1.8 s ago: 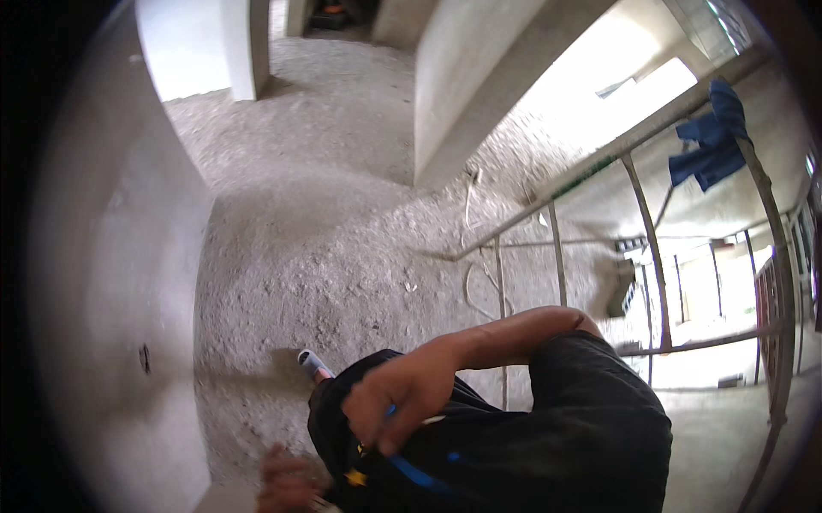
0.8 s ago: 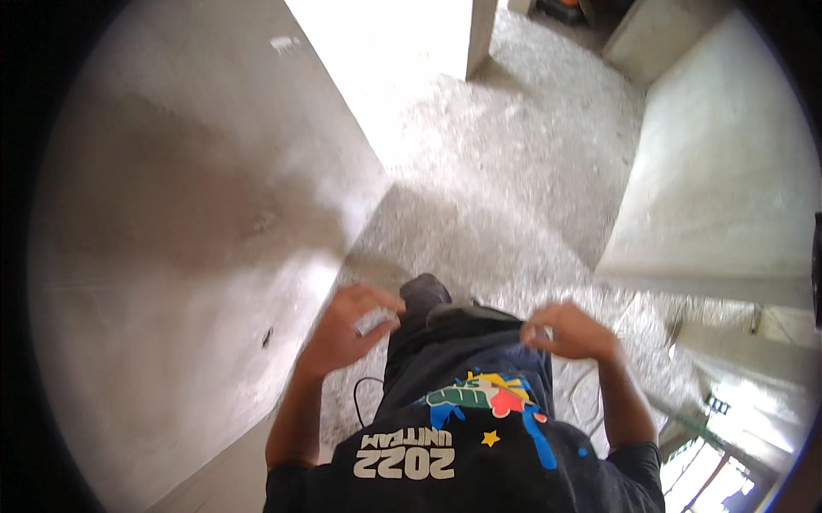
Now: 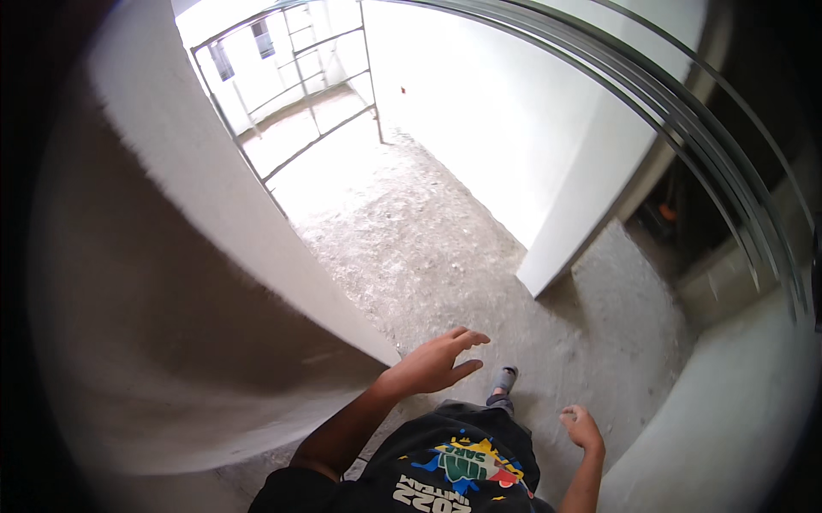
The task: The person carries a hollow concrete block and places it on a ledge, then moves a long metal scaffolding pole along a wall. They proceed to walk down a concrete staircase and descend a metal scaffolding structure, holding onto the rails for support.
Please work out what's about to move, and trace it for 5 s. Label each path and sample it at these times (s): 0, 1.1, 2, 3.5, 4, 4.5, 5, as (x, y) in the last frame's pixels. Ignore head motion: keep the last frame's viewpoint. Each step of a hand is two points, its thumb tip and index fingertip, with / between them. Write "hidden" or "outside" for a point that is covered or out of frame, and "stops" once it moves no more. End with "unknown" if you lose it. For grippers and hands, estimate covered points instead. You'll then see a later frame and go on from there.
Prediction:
rope-wrapped striped cloth bundle: hidden hidden (118, 157) (72, 288) (92, 222) (134, 164) (177, 102)
left hand: (478, 366)/(484, 344) (358, 94)/(327, 69) (222, 107)/(206, 98) (62, 284)/(63, 294) (78, 217)/(80, 219) (151, 160)/(154, 158) (194, 102)/(198, 96)
right hand: (563, 417)/(567, 412) (459, 248)/(462, 251) (302, 215)/(305, 216) (210, 230)/(215, 231) (226, 236)/(233, 236) (184, 165)/(195, 166) (225, 102)/(222, 103)

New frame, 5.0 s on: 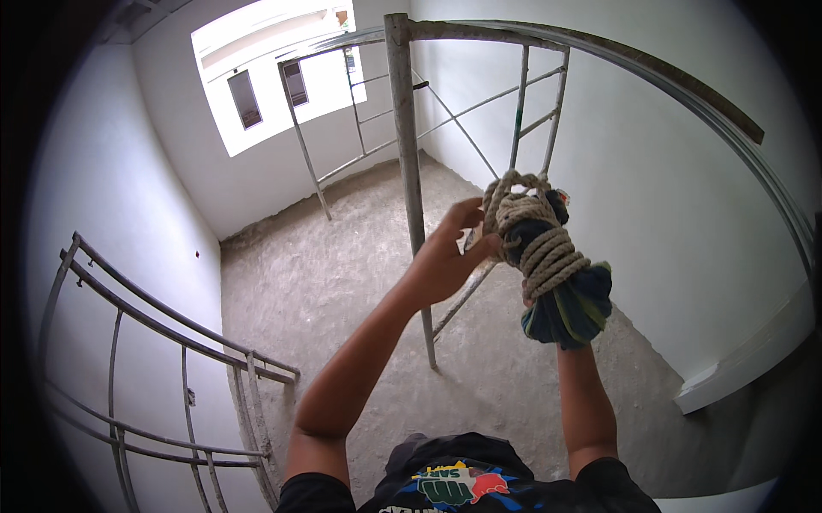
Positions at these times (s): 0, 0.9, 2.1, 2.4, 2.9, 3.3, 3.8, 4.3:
rope-wrapped striped cloth bundle: (545, 259) (450, 122) (416, 140) stops
metal scaffolding frame: (148, 430) (148, 430) (148, 430) (148, 430) (148, 430) (148, 430) (168, 464) (168, 512)
left hand: (491, 236)/(481, 206) (422, 95)/(366, 82) (623, 507)/(629, 511) outside unknown
right hand: (586, 271)/(548, 257) (464, 115)/(449, 113) (363, 428)/(356, 425) (275, 477)/(272, 477) (132, 429)/(140, 447) (124, 416)/(124, 433) (129, 408)/(126, 427) (123, 416)/(128, 429)

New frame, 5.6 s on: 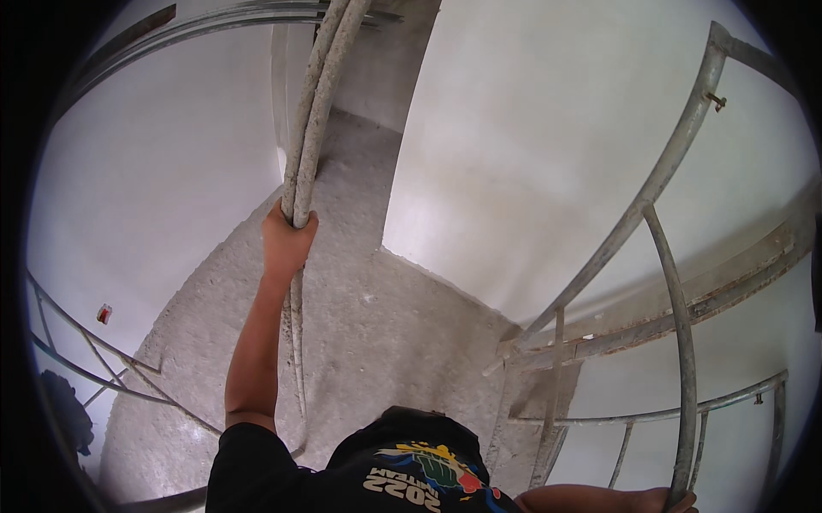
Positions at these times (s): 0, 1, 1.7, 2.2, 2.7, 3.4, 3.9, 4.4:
metal scaffolding frame: (681, 353) (492, 122) (387, 114) (395, 106) (389, 92) (437, 63) (454, 49) (483, 48)
pair of long metal brace poles: (298, 199) (287, 125) (295, 109) (301, 102) (317, 88) (374, 52) hidden hidden
left hand: (313, 214)/(302, 210) (295, 112)/(288, 114) (295, 99)/(293, 100) (304, 88)/(302, 89) (323, 74)/(320, 74) (389, 18)/(389, 20) unknown
right hand: outside (474, 171)/(458, 144) (347, 92)/(346, 89) (349, 77)/(351, 74) (325, 43)/(329, 53) (378, 30)/(387, 39) (415, 23)/(416, 29) (455, 34)/(455, 38)

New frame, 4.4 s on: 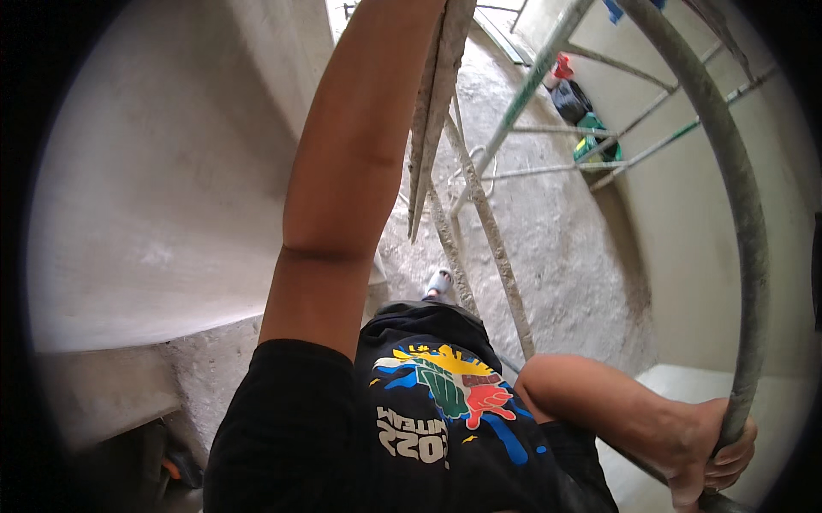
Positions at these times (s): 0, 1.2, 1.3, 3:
metal scaffolding frame: (719, 167) outside outside outside
right hand: outside/(709, 482) outside outside outside

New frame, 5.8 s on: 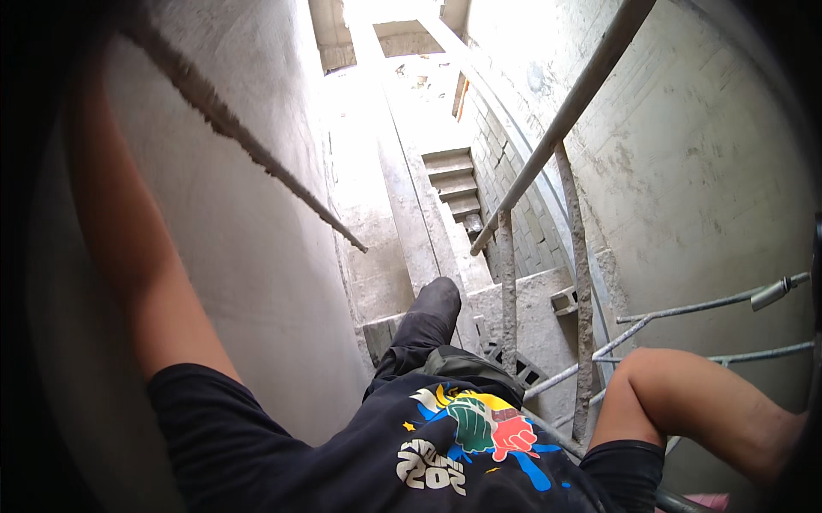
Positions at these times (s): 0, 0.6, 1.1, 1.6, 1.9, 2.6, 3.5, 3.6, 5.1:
pair of long metal brace poles: hidden (154, 25) (203, 2) outside outside outside outside outside outside

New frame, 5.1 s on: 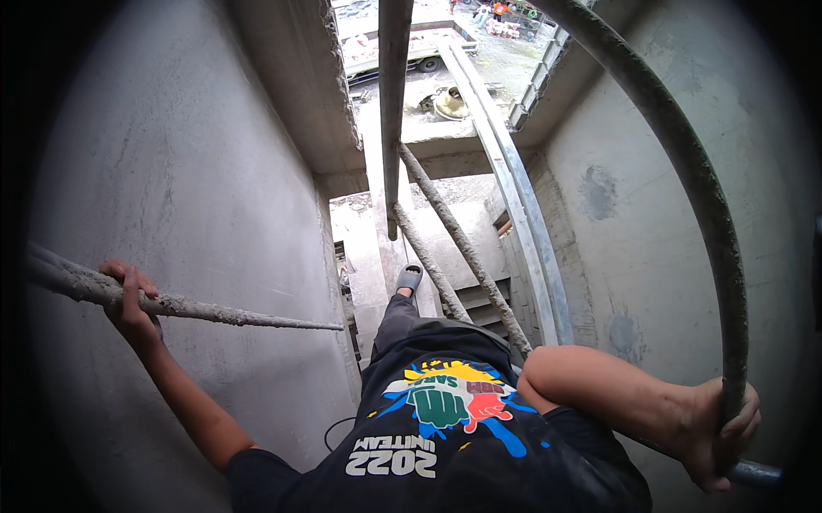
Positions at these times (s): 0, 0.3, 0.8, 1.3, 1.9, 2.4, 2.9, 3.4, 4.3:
metal scaffolding frame: (552, 218) (540, 125) (483, 99) (522, 121) (495, 43) (441, 70) (422, 69) (429, 86) (377, 119)
pair of long metal brace poles: (148, 301) (177, 157) (196, 130) (196, 124) (214, 147) (221, 147) (240, 142) (268, 146) (254, 163)
left hand: (128, 267)/(123, 271) (168, 125)/(168, 135) (187, 89)/(192, 83) (190, 83)/(194, 73) (193, 104)/(200, 98) (211, 118)/(212, 113) (246, 122)/(244, 125) (277, 132)/(272, 135) (267, 153)/(256, 148)
right hand: (734, 490)/(722, 458) (768, 357)/(737, 331) (747, 245)/(724, 236) (742, 192)/(711, 164) (630, 48)/(592, 19) (571, 29)/(533, 17) (527, 22)/(493, 17) (520, 57)/(492, 53) (485, 101)/(462, 101)

